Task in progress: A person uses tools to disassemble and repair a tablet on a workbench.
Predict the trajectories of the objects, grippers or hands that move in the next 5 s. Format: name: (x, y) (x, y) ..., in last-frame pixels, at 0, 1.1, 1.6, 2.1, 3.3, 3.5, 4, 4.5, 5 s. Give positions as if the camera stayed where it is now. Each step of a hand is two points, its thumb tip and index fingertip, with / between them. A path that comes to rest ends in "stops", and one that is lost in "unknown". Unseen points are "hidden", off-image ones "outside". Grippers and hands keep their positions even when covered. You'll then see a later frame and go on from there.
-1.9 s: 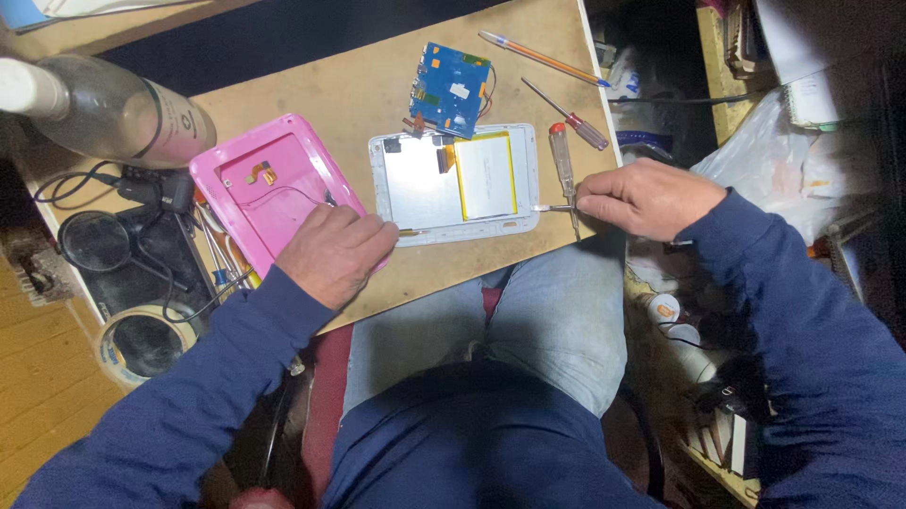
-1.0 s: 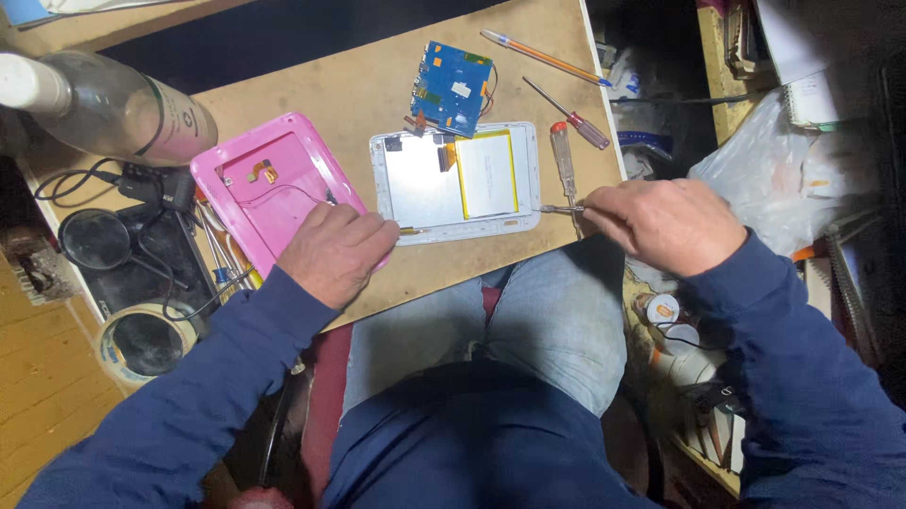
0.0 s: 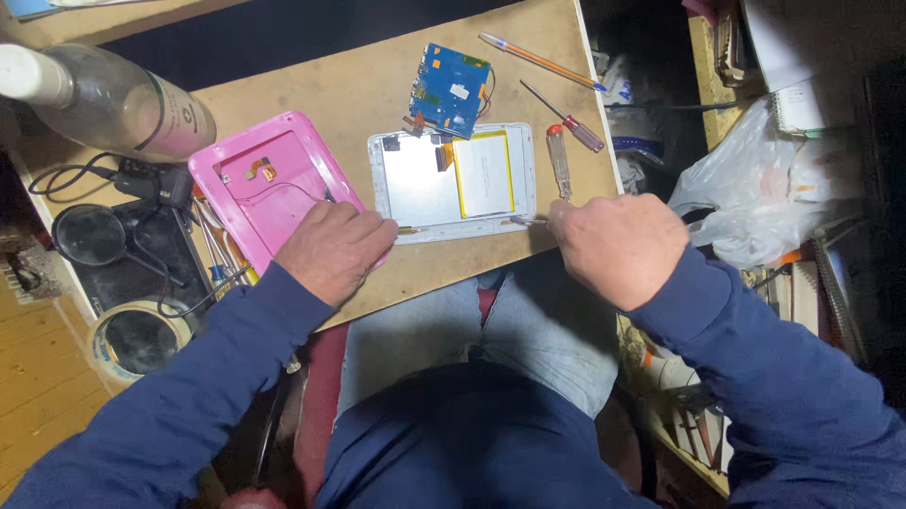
metal tweezers: (532, 221) (517, 230) (516, 230) (512, 236) (501, 236) (500, 235) (498, 217) (493, 235) (483, 234)
right hand: (566, 230)/(578, 237) (529, 239)/(532, 242) (533, 231)/(533, 243) (530, 240)/(528, 264) (517, 244)/(523, 252) (516, 243)/(526, 252) (514, 211)/(521, 198) (506, 249)/(519, 260) (495, 245)/(503, 246)

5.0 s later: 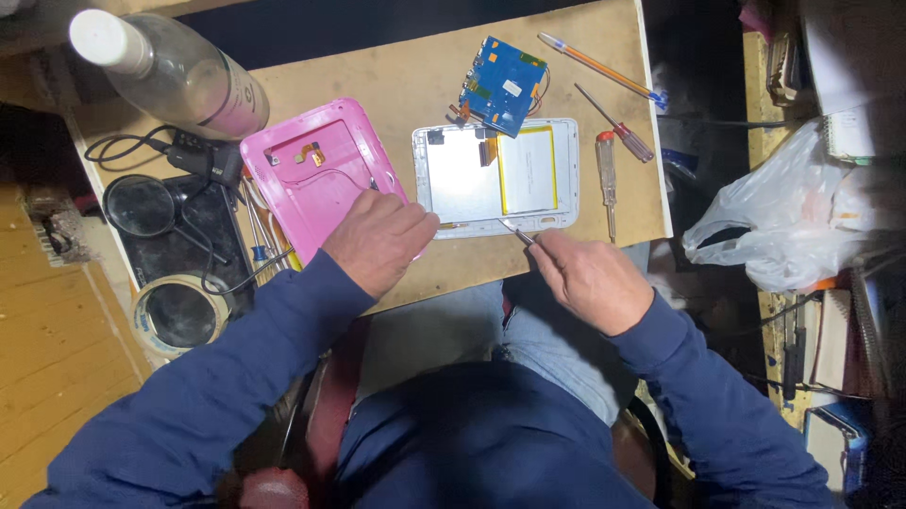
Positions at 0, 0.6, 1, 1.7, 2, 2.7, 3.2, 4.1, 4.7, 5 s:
metal tweezers: (524, 238) (513, 241) (532, 235) (526, 236) (527, 235) (526, 217) (516, 226) (495, 226) stops
right hand: (536, 250)/(542, 251) (531, 254)/(542, 262) (551, 246)/(559, 252) (545, 248)/(557, 256) (542, 241)/(554, 256) (545, 212)/(560, 227) (533, 236)/(545, 244) (510, 225)/(521, 246) stops

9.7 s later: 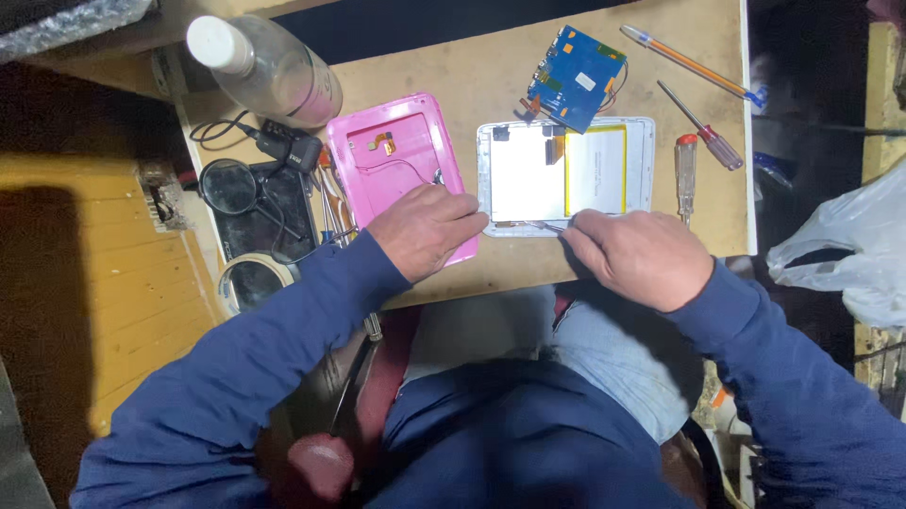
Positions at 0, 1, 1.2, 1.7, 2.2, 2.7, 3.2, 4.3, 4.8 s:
metal tweezers: (555, 229) (559, 225) (596, 225) (635, 216) (633, 227) (623, 223) (621, 221) (624, 225) (488, 212)
white tablet screen assembly with battery: (565, 177) (543, 175) (546, 176) (572, 192) (583, 195) (583, 190) (586, 191) (570, 196) (552, 193)
left hand: (471, 231)/(478, 226) (464, 240)/(466, 231) (462, 241)/(467, 235) (493, 286)/(501, 275) (505, 199)/(503, 180) (492, 186)/(497, 182) (497, 186)/(499, 192) (494, 239)/(489, 222) (502, 247)/(496, 242)
right hand: (572, 227)/(591, 251) (572, 231)/(595, 247) (601, 237)/(623, 232) (633, 226)/(648, 211) (635, 234)/(641, 224) (626, 231)/(639, 222) (626, 233)/(639, 222) (626, 235)/(638, 233) (511, 208)/(492, 186)

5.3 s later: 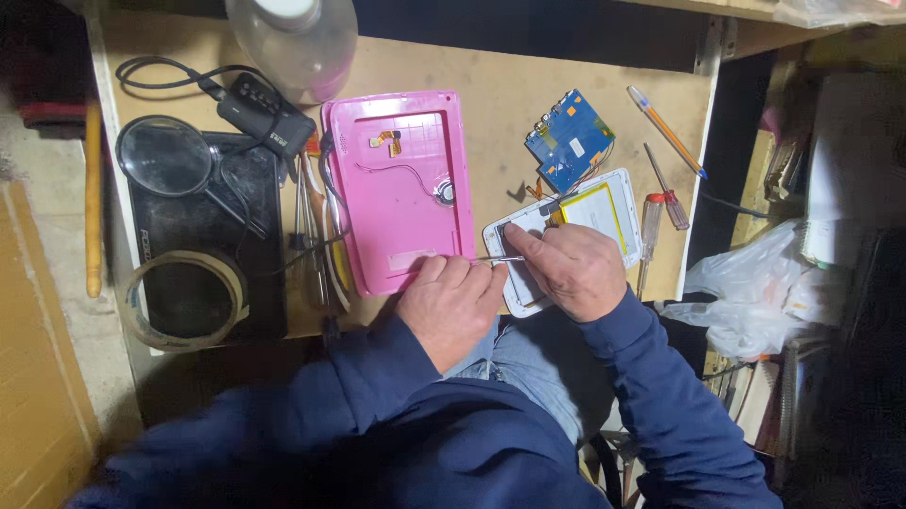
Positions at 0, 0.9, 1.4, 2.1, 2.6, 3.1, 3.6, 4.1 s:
metal tweezers: (503, 257) (504, 251) (504, 264) (507, 266) (516, 269) (518, 261) (519, 267) (536, 295)
white tablet screen assembly with battery: (563, 240) (562, 242) (559, 239) (559, 240) (566, 244) (571, 249) (582, 252) (589, 255)
left hand: (493, 287)/(499, 270) (490, 289)/(501, 272) (490, 289)/(501, 270) (494, 289)/(498, 274) (493, 287)/(499, 273) (500, 294)/(493, 254) (504, 301)/(499, 264) (508, 274)/(508, 236)
right hand: (527, 253)/(504, 229) (522, 248)/(504, 226) (521, 251)/(511, 242) (516, 255)/(500, 238) (527, 259)/(508, 239) (535, 263)/(521, 235) (539, 279)/(529, 253) (544, 322)/(546, 278)

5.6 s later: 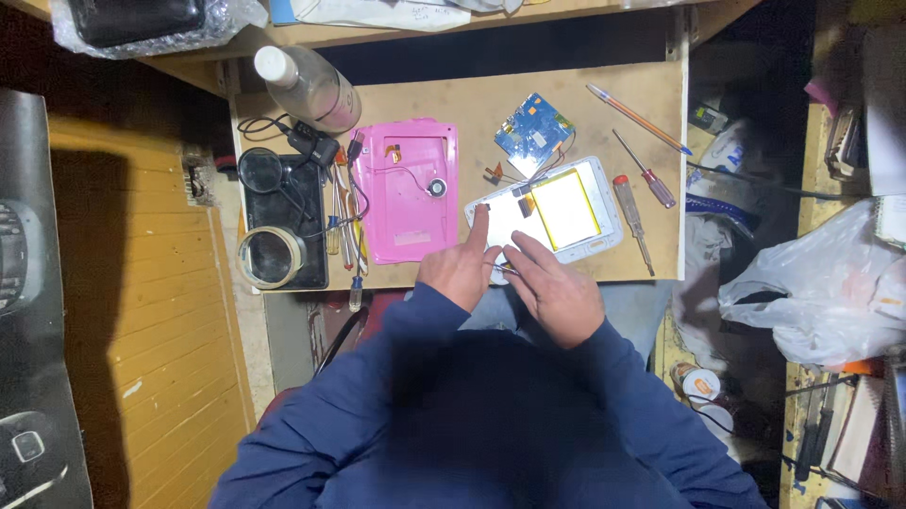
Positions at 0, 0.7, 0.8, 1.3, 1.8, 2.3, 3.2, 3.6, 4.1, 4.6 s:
metal tweezers: (504, 267) (495, 200) stops
right hand: (509, 276)/(502, 251) (518, 204)/(517, 199) (520, 204)/(514, 198) (510, 192)/(517, 193) (515, 213)/(510, 200) (513, 221)/(511, 213) (509, 207)/(520, 215) (514, 212)/(517, 212) stops

